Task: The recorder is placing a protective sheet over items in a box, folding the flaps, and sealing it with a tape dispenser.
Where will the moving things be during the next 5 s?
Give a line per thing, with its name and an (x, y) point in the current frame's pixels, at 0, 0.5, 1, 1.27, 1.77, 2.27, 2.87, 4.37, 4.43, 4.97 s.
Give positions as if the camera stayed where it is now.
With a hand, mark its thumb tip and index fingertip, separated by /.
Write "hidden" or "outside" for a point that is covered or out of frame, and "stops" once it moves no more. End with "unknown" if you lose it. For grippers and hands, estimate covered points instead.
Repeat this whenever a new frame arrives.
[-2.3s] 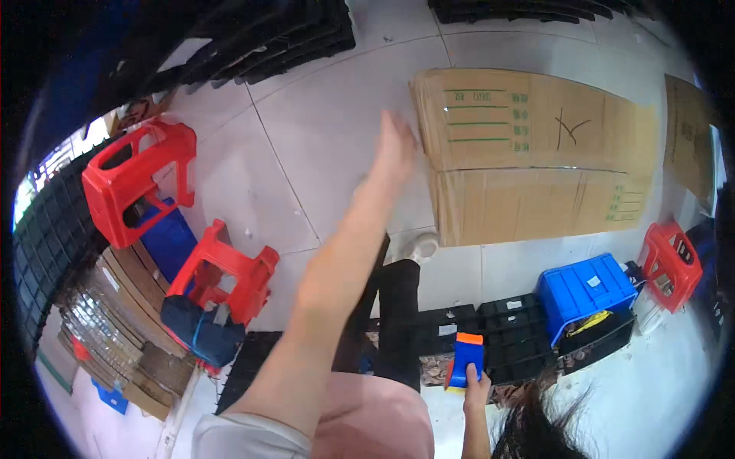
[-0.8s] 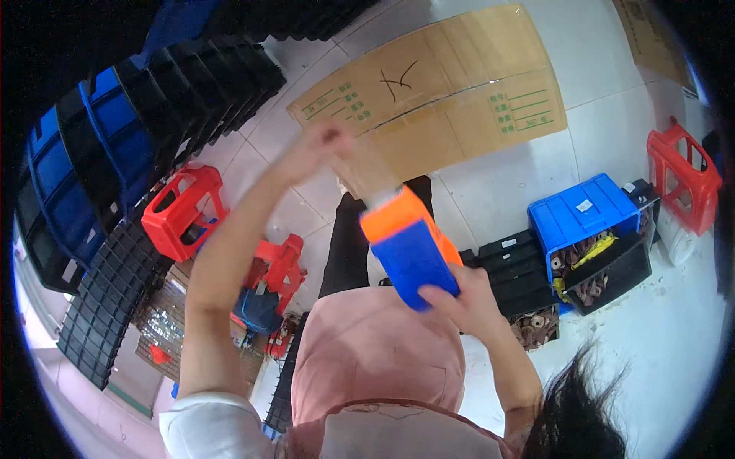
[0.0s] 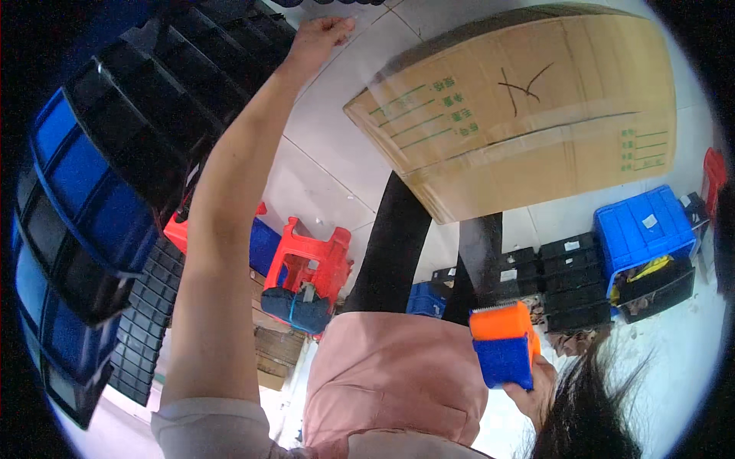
blue and orange tape dispenser: (504, 344) (488, 368) (508, 329) (497, 304) (473, 188) (541, 222) (527, 281) (534, 311) stops
left hand: (353, 19)/(353, 25) (370, 16)/(370, 21) (372, 43)/(349, 33) (378, 33)/(361, 45) (406, 40)/(384, 10) (476, 184)/(472, 168) (433, 32)/(401, 1) (512, 162)/(517, 118) (511, 162)/(513, 118) (502, 142)/(507, 114)
right hand: (505, 379)/(509, 363) (476, 387)/(488, 366) (503, 376)/(515, 356) (503, 351)/(519, 336) (469, 199)/(472, 206) (539, 223)/(538, 227) (530, 287)/(522, 289) (537, 320)/(525, 316) (537, 320)/(525, 316) (540, 316)/(528, 311)

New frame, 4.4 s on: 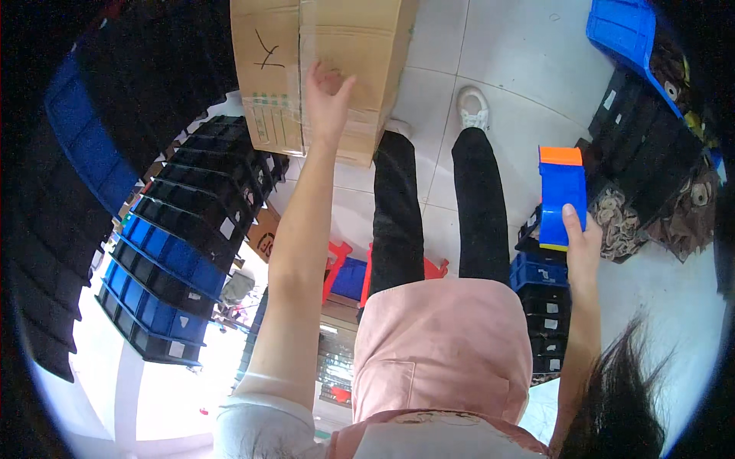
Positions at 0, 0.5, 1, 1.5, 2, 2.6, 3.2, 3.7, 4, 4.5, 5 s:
blue and orange tape dispenser: (563, 195) (558, 188) (560, 181) (540, 247) (517, 254) (408, 135) (437, 127) (413, 100) (443, 116) (565, 148) (434, 45)
left hand: (356, 79)/(321, 59) (342, 75)/(320, 61) (333, 75)/(277, 69) (462, 124)/(449, 123) (460, 207)/(477, 173) (324, 76)/(332, 80) (239, 46)/(246, 52) (283, 34)/(287, 39) (258, 34)/(269, 41) (242, 29)/(261, 44) (400, 65)/(387, 28)
right hand: (570, 205)/(560, 212) (567, 196)/(559, 203) (568, 190)/(561, 196) (540, 302)/(553, 262) (526, 317)/(543, 278) (439, 215)/(481, 183) (430, 264)/(473, 166) (377, 185)/(444, 113) (446, 195)/(502, 133) (580, 178)/(597, 164) (416, 59)/(422, 64)

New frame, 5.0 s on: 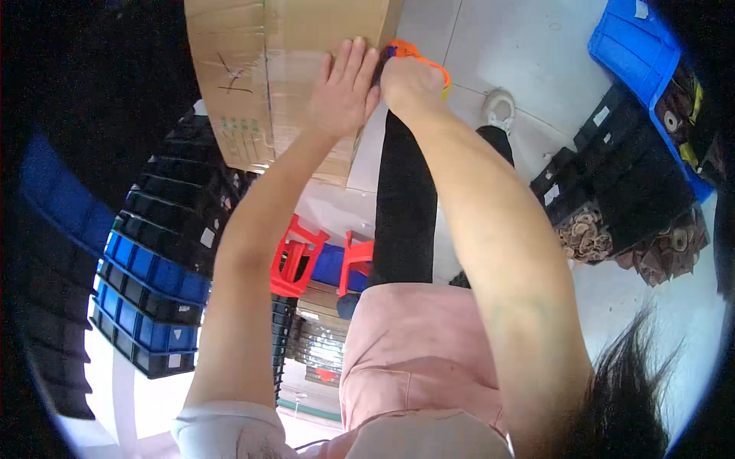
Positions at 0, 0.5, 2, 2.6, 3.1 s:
blue and orange tape dispenser: (411, 60) (416, 76) (344, 211) (277, 66) hidden
left hand: (371, 84)/(359, 43) (357, 92)/(370, 52) (138, 199)/(191, 150) (222, 53)/(248, 53) outside
right hand: (390, 76)/(397, 80) (384, 74)/(384, 79) (358, 315)/(380, 266) (297, 144)/(352, 46) unknown

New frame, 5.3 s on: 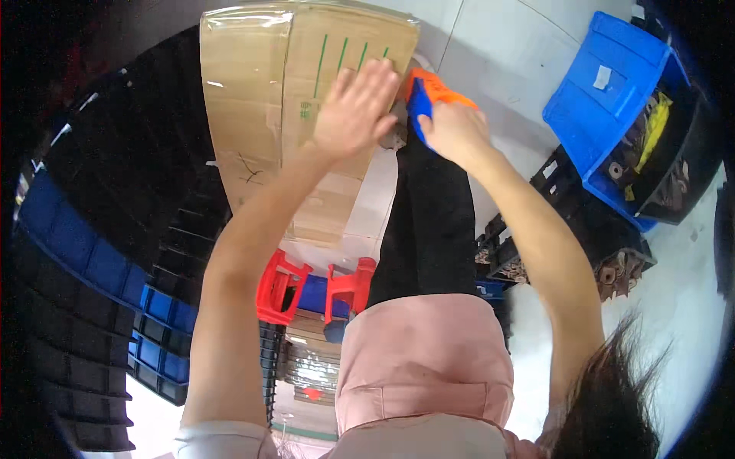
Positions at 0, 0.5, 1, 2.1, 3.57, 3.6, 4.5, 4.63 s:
blue and orange tape dispenser: (432, 101) (489, 115) (494, 156) (486, 236) (425, 245) (426, 245) (487, 166) (490, 184)
left hand: (383, 111)/(376, 63) (372, 110)/(389, 80) (430, 154)/(429, 132) (252, 167)/(232, 170) (295, 214)/(280, 231) (296, 214)/(281, 231) (308, 217)/(298, 231) (332, 222)/(324, 238)
right hand: (423, 119)/(441, 121) (477, 114)/(493, 123) (500, 159)/(500, 162) (490, 253)/(502, 248) (429, 264)/(443, 260) (429, 262)/(444, 259) (493, 179)/(514, 168) (503, 198)/(518, 193)

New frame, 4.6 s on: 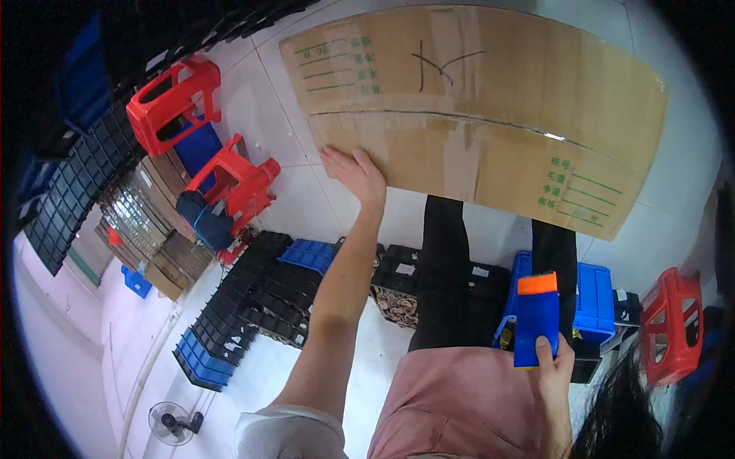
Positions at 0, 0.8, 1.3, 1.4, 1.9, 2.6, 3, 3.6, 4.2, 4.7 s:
blue and orange tape dispenser: (536, 318) (512, 304) (519, 308) (531, 309) (588, 309) (593, 384) (570, 426) (545, 433) (512, 409) (408, 375)
left hand: (357, 148)/(324, 146) (338, 86)/(302, 84) (483, 12)/outside (605, 51)/(572, 8) (645, 84)/(631, 63) (656, 213)/(635, 206) unknown
right hand: (543, 339)/(539, 335) (519, 325)/(514, 319) (524, 326)/(518, 321) (534, 328)/(528, 326) (587, 341)/(580, 331) (559, 439)/(578, 425) outside/(559, 453) outside/(547, 458) outside/(520, 453) (409, 433)/(424, 411)

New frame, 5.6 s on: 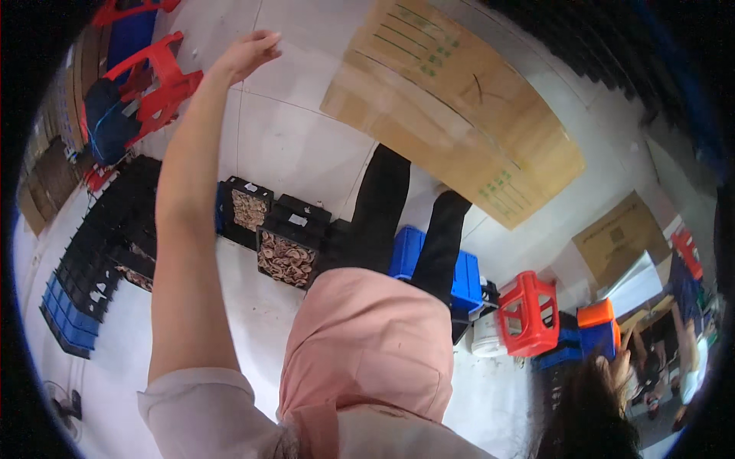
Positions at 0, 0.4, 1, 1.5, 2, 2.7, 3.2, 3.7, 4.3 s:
blue and orange tape dispenser: (598, 329) (599, 326) (594, 393) (583, 389) (581, 386) (567, 394) (557, 388) (559, 393) (575, 366)
left hand: (275, 33)/(273, 41) (314, 27)/(315, 36) (345, 32)/(346, 41) (370, 39)/(372, 47) (357, 37)/(360, 44) (286, 19)/(289, 28) (369, 31)/(371, 40) (377, 29)/(383, 30) (307, 68)/(310, 75)
right hand: (592, 361)/(606, 346) (597, 319)/(613, 285) (589, 264)/(610, 227) (575, 259)/(598, 225) (564, 263)/(589, 229) (563, 279)/(593, 239) (563, 266)/(596, 235) (554, 271)/(590, 237) (550, 329)/(581, 295)

